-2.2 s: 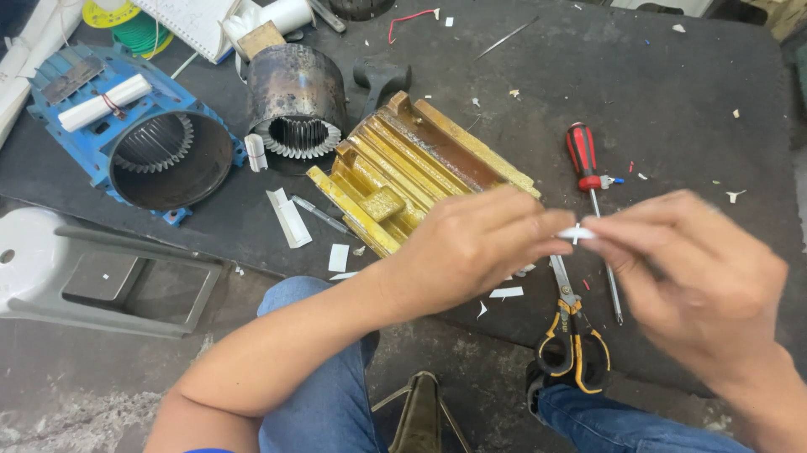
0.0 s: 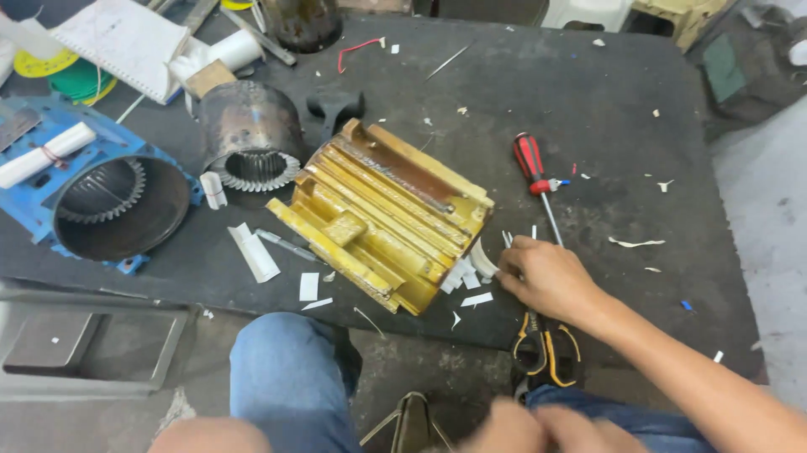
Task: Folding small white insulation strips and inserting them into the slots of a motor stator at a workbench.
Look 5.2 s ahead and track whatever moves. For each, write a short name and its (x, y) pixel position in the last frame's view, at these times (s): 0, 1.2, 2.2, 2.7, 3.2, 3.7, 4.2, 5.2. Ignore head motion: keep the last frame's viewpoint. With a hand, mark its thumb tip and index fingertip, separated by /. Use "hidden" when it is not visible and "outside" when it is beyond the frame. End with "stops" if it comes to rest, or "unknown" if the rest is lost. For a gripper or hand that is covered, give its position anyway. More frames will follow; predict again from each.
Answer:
white insulation strip: hidden (561, 220) (531, 205) (514, 196) (475, 197) (453, 213) (446, 222) (454, 230)
right hand: (505, 274)/(508, 270) (571, 208)/(577, 208) (548, 263)/(553, 261) (505, 206)/(514, 190) (484, 201)/(492, 190) (466, 224)/(462, 211) (451, 225)/(453, 225) (464, 235)/(464, 232)

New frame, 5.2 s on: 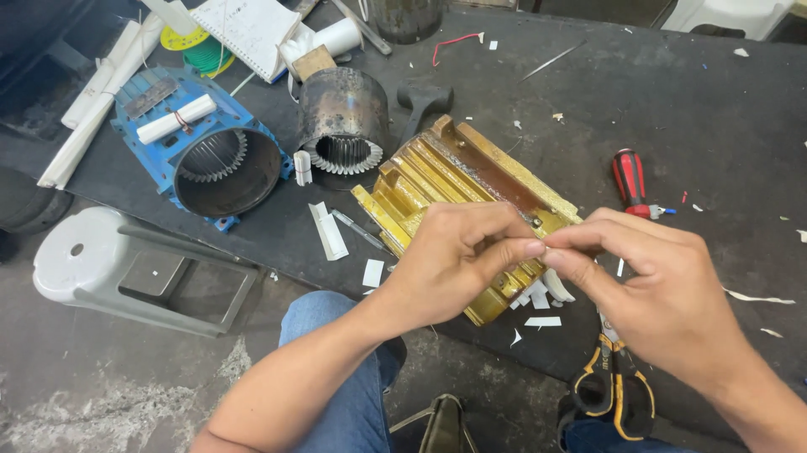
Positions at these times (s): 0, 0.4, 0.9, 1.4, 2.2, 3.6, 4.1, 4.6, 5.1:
white insulation strip: (540, 250) (564, 264) (547, 269) (554, 244) (542, 254) (572, 242) (588, 241) (577, 252) (570, 255)
left hand: (545, 249)/(538, 257) (560, 271)/(562, 276) (570, 280)/(573, 271) (551, 243)/(553, 262) (574, 263)/(590, 256) (562, 255)/(570, 246) (554, 254)/(563, 238) (568, 266)/(574, 249) (570, 264)/(572, 257)
right hand: (549, 258)/(549, 254) (571, 270)/(565, 274) (581, 273)/(574, 269) (605, 238)/(579, 230) (586, 262)/(590, 256) (573, 249)/(567, 245) (597, 250)/(592, 241) (587, 256)/(587, 251) (577, 257)/(576, 253)

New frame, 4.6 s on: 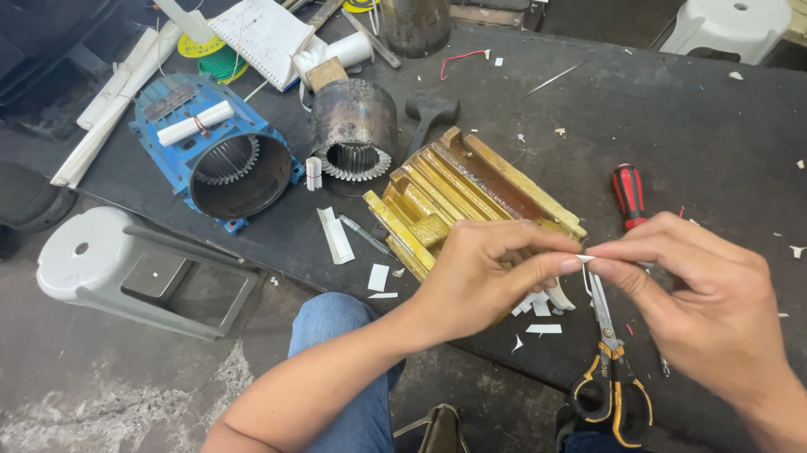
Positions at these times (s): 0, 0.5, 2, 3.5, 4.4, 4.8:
white insulation strip: (584, 258) (576, 261) (585, 254) (584, 273) stops
left hand: (575, 271)/(581, 255) (577, 268)/(579, 263) (573, 268)/(591, 233) (566, 275)/(580, 261) (578, 281)/(585, 261) (580, 285)/(593, 253)
right hand: (592, 262)/(593, 258) (583, 263)/(582, 259) (595, 266)/(602, 238) (589, 269)/(590, 264) (591, 277)/(601, 260) (591, 284)/(602, 263)

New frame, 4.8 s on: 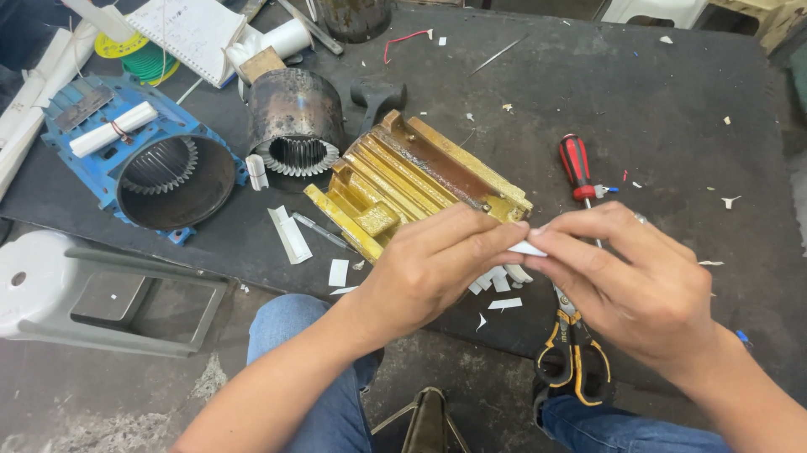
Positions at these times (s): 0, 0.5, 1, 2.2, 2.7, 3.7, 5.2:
white insulation strip: (526, 248) (530, 251) (534, 265) hidden hidden hidden hidden
white insulation strip: hidden hidden hidden (536, 276) (595, 241) (519, 253) (515, 228)
left hand: (519, 260)/(524, 228) (524, 263)/(523, 235) (514, 263)/(508, 183) (502, 224)/(501, 199) (510, 237)/(506, 206) (518, 240)/(525, 241) (516, 251)/(521, 219)
right hand: (530, 258)/(537, 236) (535, 258)/(538, 238) (562, 277)/(561, 264) (528, 284)/(539, 277) (571, 244)/(588, 249) (527, 250)/(535, 230) (531, 236)/(529, 221)

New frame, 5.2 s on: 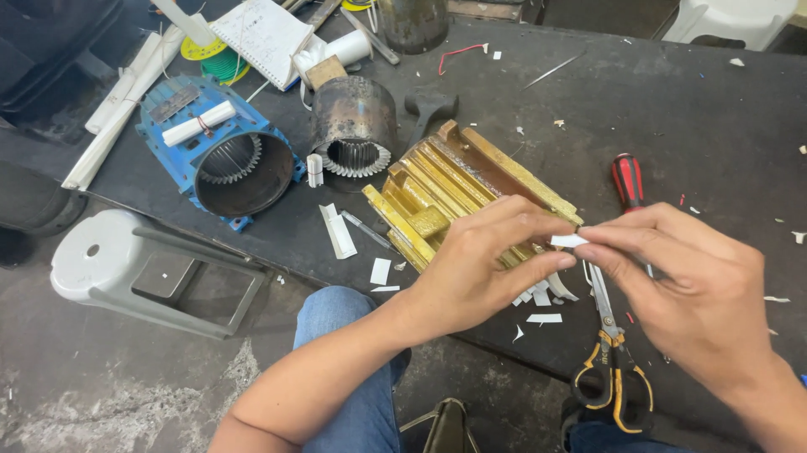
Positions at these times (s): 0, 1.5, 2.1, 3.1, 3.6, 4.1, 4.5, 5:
white insulation strip: (569, 240) (559, 234) (563, 244) (570, 252) (559, 247) (553, 244) (549, 243) (541, 246)
left hand: (569, 262)/(576, 231) (544, 218)/(567, 226) (560, 246)/(563, 244) (562, 251)/(559, 249) (563, 255)/(568, 245) (563, 250)/(561, 248) (564, 248)/(567, 247) (568, 250)/(574, 248)
right hand: (583, 249)/(582, 235) (569, 244)/(566, 241) (566, 248)/(562, 245) (576, 259)/(571, 254) (580, 258)/(571, 249) (579, 254)/(573, 246) (572, 247)/(568, 245) (585, 250)/(576, 244)

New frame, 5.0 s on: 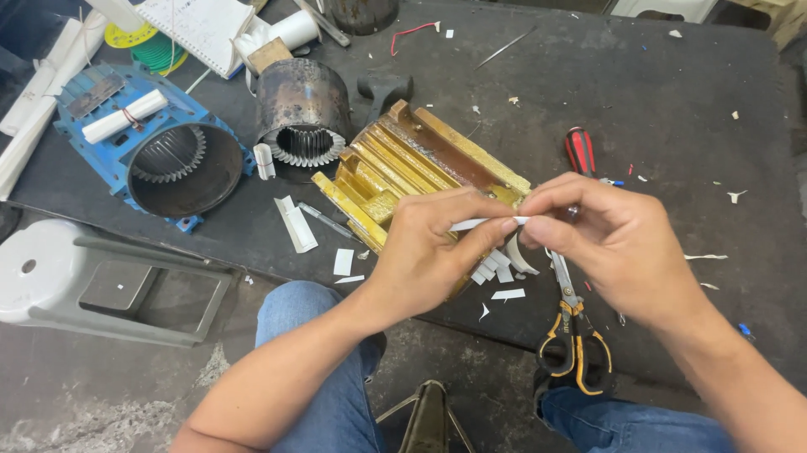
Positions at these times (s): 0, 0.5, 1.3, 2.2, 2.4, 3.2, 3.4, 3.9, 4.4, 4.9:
white insulation strip: (492, 223) (537, 205) (567, 212) (521, 213) (518, 216) (515, 225) (522, 220) stops
left hand: (516, 225)/(522, 222) (504, 210)/(510, 200) (527, 228)/(542, 223) (507, 232)/(512, 197) (498, 229)/(507, 193) (498, 228)/(513, 216) (504, 229)/(513, 203) (502, 224)/(512, 204) (506, 223)/(508, 196) (510, 224)/(510, 213)
right hand: (535, 224)/(526, 218) (542, 211)/(542, 198) (558, 226)/(568, 180) (522, 224)/(522, 196) (517, 221)/(517, 199) (524, 222)/(520, 215) (523, 225)/(527, 207) (526, 223)/(522, 205) (535, 225)/(536, 204) (530, 210)/(523, 204)

